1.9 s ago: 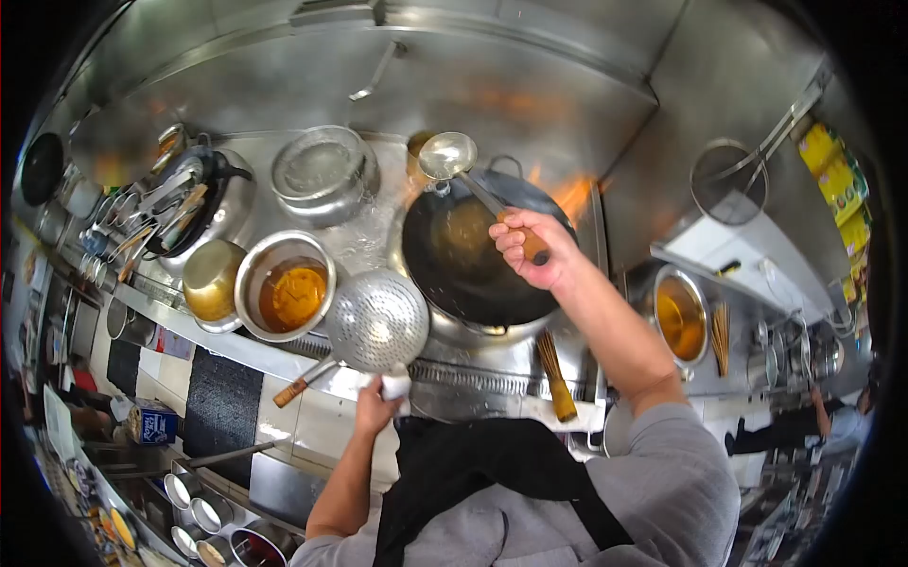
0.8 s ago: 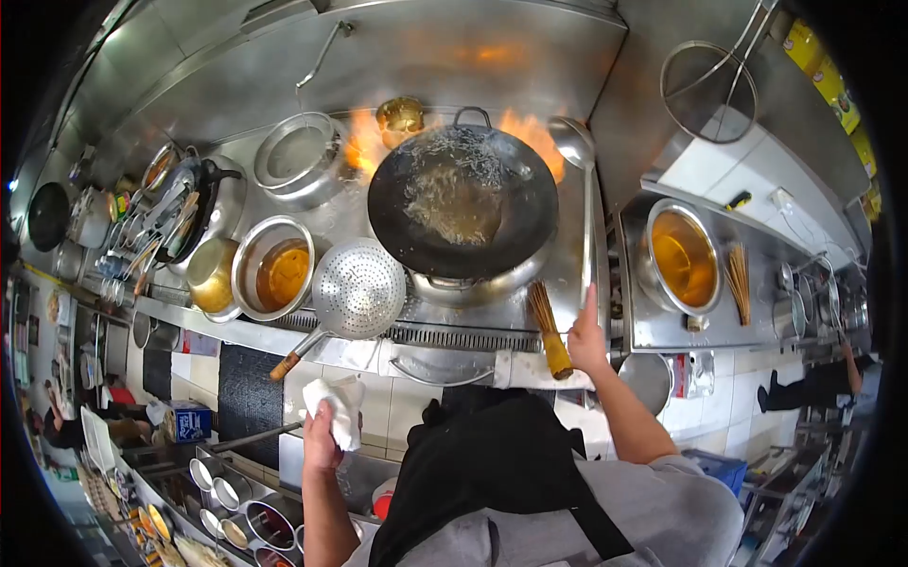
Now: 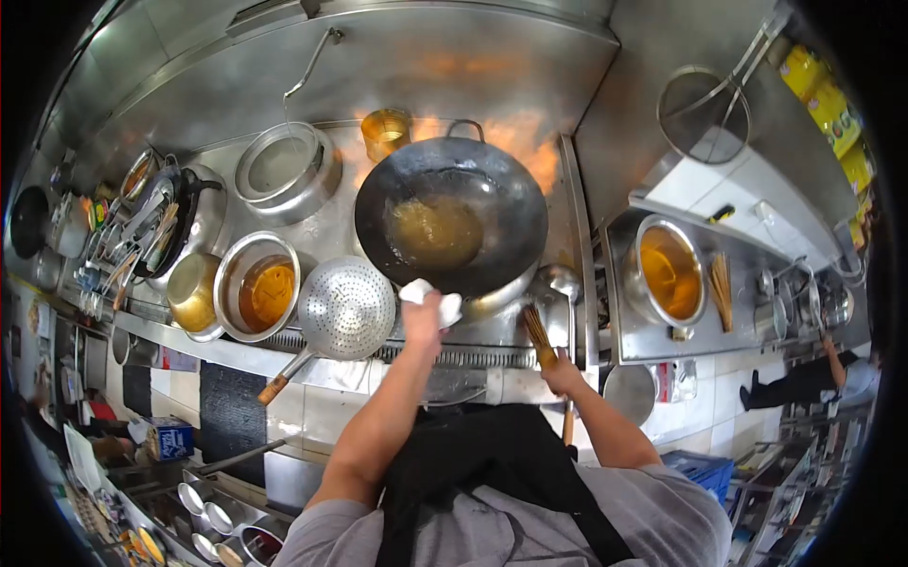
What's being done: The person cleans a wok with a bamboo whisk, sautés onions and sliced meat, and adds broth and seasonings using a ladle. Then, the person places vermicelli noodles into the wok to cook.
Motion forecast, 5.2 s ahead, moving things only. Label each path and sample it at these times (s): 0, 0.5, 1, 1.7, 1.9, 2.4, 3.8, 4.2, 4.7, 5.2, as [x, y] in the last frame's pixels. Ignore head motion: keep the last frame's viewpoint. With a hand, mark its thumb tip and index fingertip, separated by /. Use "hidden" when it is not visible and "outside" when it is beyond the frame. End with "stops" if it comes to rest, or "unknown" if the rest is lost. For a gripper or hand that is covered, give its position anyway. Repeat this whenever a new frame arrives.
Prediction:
large black wok: [451, 217] [444, 219] [438, 219] [442, 226] [440, 224] [440, 222] [440, 221] [440, 220] [418, 227] [441, 212]
bamboo whisk with yellow handle: [541, 342] [417, 216] [482, 245] [469, 186] [423, 185] [497, 257] [497, 276] [410, 224] [569, 305] [576, 299]
small folded white cloth: [430, 301] [371, 277] [370, 275] [355, 266] [338, 267] [330, 260] [351, 255] [353, 260] [332, 277] [369, 252]
left hand: [435, 292]/[434, 289] [380, 274]/[353, 276] [378, 277]/[354, 271] [364, 274]/[353, 260] [351, 269]/[344, 267] [334, 255]/[322, 256] [358, 253]/[340, 252] [363, 272]/[359, 264] [340, 288]/[329, 266] [382, 269]/[357, 247]
right hand: [544, 374]/[560, 347] [432, 223]/[434, 211] [495, 246]/[493, 236] [476, 203]/[479, 189] [438, 205]/[443, 187] [511, 249]/[507, 238] [508, 275]/[500, 261] [427, 236]/[435, 220] [587, 334]/[586, 319] [589, 321]/[592, 307]

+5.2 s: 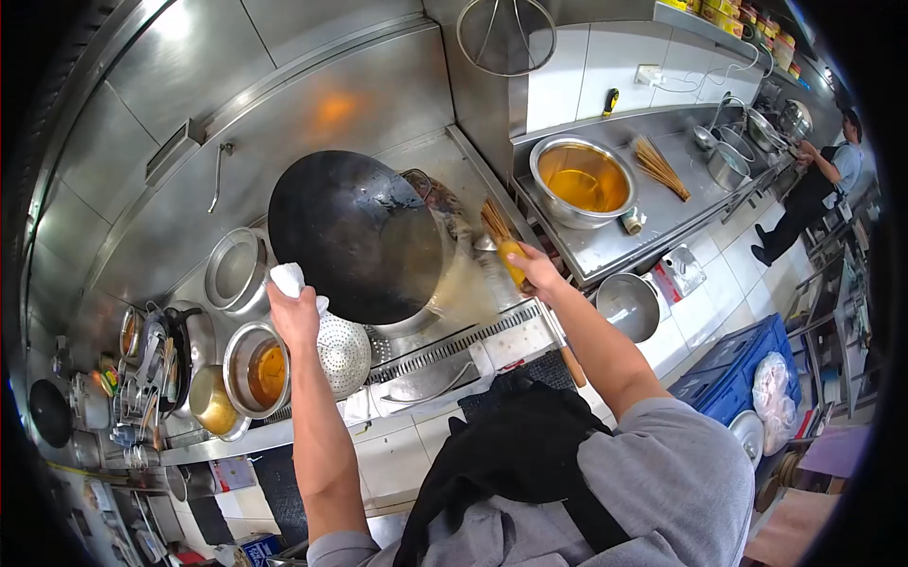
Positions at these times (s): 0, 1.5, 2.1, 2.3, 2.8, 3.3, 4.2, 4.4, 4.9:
long steel ladle with wooden handle: [546, 318] [546, 318] [546, 318] [546, 318] [546, 318] [546, 318] [538, 288] [546, 295] [546, 295]
large black wok: [356, 238] [359, 241] [358, 241] [356, 241] [360, 242] [361, 246] [373, 242] [375, 253] [248, 213]
bamboo whisk with yellow handle: [506, 247] [351, 278] [345, 264] [423, 122] [419, 168] [415, 241] [493, 318] stops
small folded white cloth: [292, 283] [350, 313] [356, 311] [349, 311] [356, 311] [342, 379] hidden hidden [411, 410]
left hand: [305, 290]/[285, 285] [366, 306]/[364, 304] [368, 306]/[369, 308] [365, 306]/[365, 304] [370, 307]/[370, 306] [342, 381]/[338, 367] [408, 304]/[393, 287] [427, 309]/[412, 302] [115, 155]/[124, 171]
right hand: [509, 254]/[514, 243] [356, 286]/[352, 268] [354, 277]/[354, 256] [410, 153]/[428, 145] [414, 180]/[423, 166] [413, 246]/[409, 233] [565, 346]/[560, 336] [601, 371]/[594, 363] [632, 339]/[625, 331]

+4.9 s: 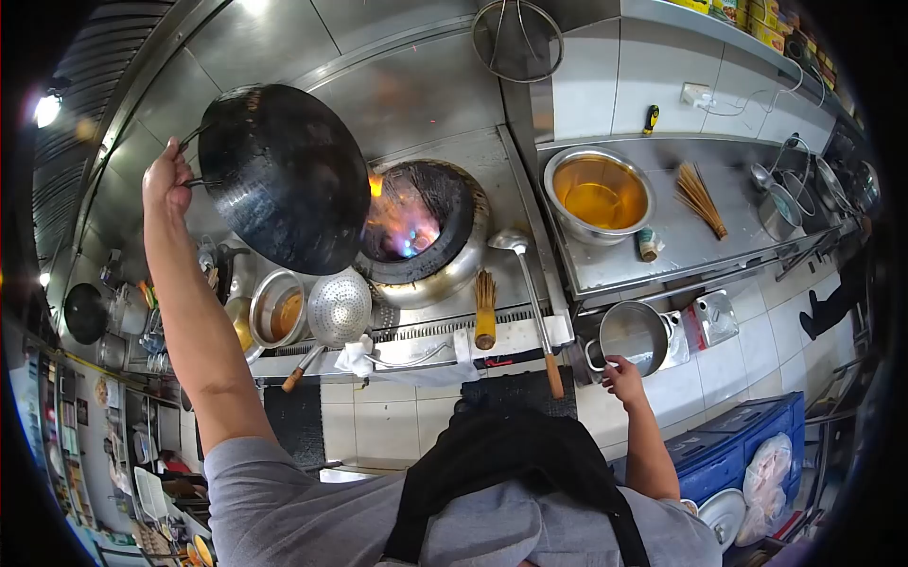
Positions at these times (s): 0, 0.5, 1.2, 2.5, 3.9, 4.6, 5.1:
long steel ladle with wooden handle: [533, 301] [531, 285] [570, 229] [409, 238] [415, 279] [426, 270] [463, 252]
large black wok: [284, 179] [390, 245] [393, 222] [400, 225] stops
handful of sliced red onion: hidden hidden hidden hidden outside outside [328, 339]
left hand: [175, 134]/[181, 144] [403, 277]/[393, 277] [395, 270]/[385, 275] [377, 539]/[371, 541] outside outside [301, 329]/[295, 327]
right hand: [606, 367]/[605, 357] [546, 377]/[551, 367] [564, 316]/[596, 281] [443, 242]/[433, 237] [436, 347]/[425, 323] [468, 337]/[460, 315] [520, 312]/[509, 281]

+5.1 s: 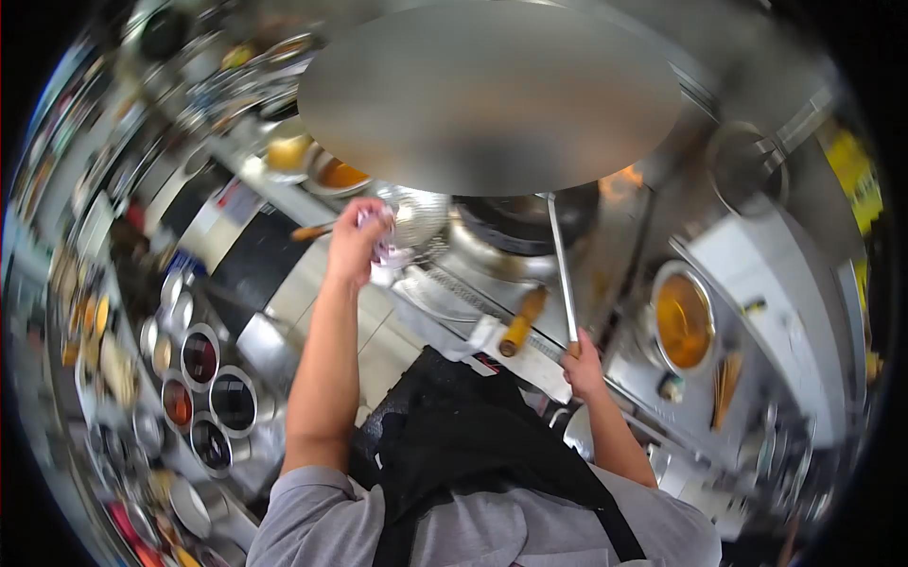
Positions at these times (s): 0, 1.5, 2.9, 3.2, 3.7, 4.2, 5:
long steel ladle with wooden handle: [562, 269] [488, 188] [522, 210] [532, 228] [506, 225] [565, 226] [536, 252]
large white towel: [440, 325] [440, 325] [404, 344] [397, 342] [427, 325] stops
handful of sliced red onion: [376, 227] [512, 197] stops
left hand: [390, 219]/[384, 209] [369, 318]/[363, 305] [346, 377]/[356, 363] [334, 353]/[338, 342] [329, 381]/[327, 372] [325, 367]/[325, 362] [319, 368]/[327, 359]
right hand: [565, 359]/[576, 327] [501, 276]/[519, 237] [529, 290]/[538, 251] [539, 303]/[554, 269] [515, 316]/[528, 270] [545, 282]/[570, 252] [560, 351]/[563, 300]

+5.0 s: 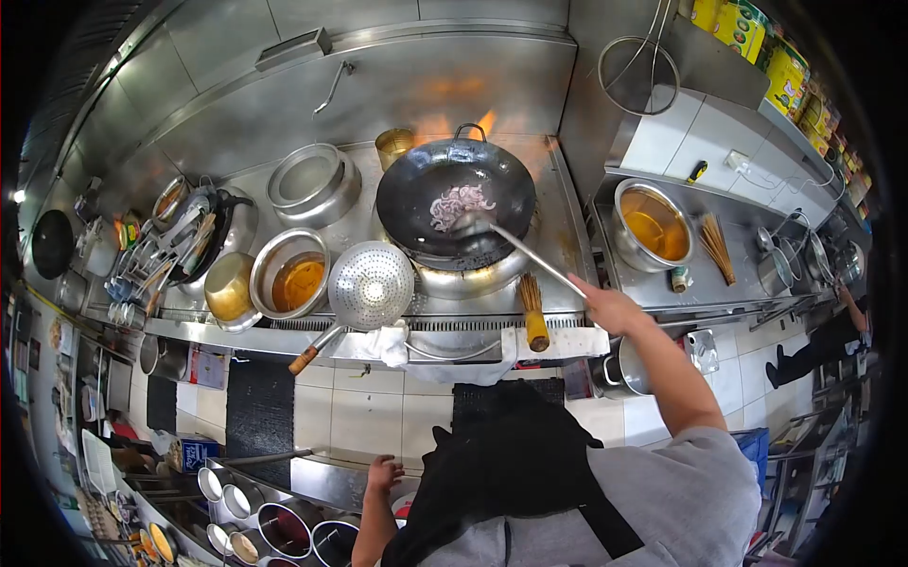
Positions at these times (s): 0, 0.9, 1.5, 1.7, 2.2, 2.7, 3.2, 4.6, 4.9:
long steel ladle with wooden handle: [528, 254] [483, 241] [508, 206] [514, 224] [487, 231] [401, 224] stops
left hand: [394, 468]/[393, 457] [370, 452]/[367, 440] [389, 432]/[388, 419] [402, 455]/[400, 443] [352, 479]/[346, 466] [237, 462]/[229, 443] [162, 465]/[157, 463] [79, 473]/[79, 477] [94, 495]/[94, 496]
right hand: [592, 316]/[568, 276] [515, 298]/[509, 261] [542, 266]/[534, 231] [574, 287]/[559, 250] [556, 276]/[530, 248] [357, 264]/[341, 248] [151, 311]/[142, 311] [107, 374]/[106, 376] [120, 388]/[123, 388]

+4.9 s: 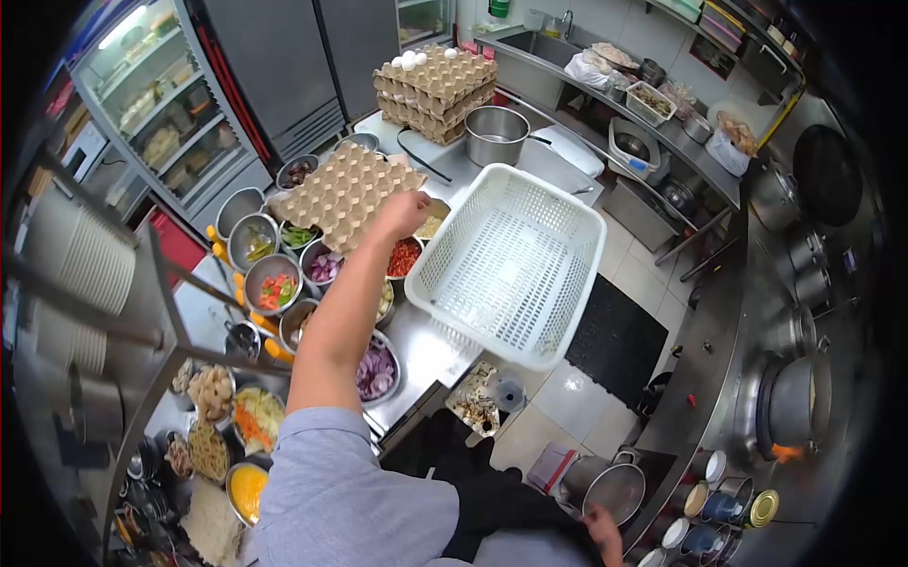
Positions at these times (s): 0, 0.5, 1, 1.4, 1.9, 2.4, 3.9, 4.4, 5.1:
left hand: [425, 215]/[426, 199] [443, 237]/[445, 233] [450, 230]/[449, 222] [429, 186]/[427, 185] outside outside unknown
right hand: [583, 518]/[587, 503] [583, 499]/[589, 486] [566, 524]/[573, 514] [554, 564]/[563, 557] outside outside unknown

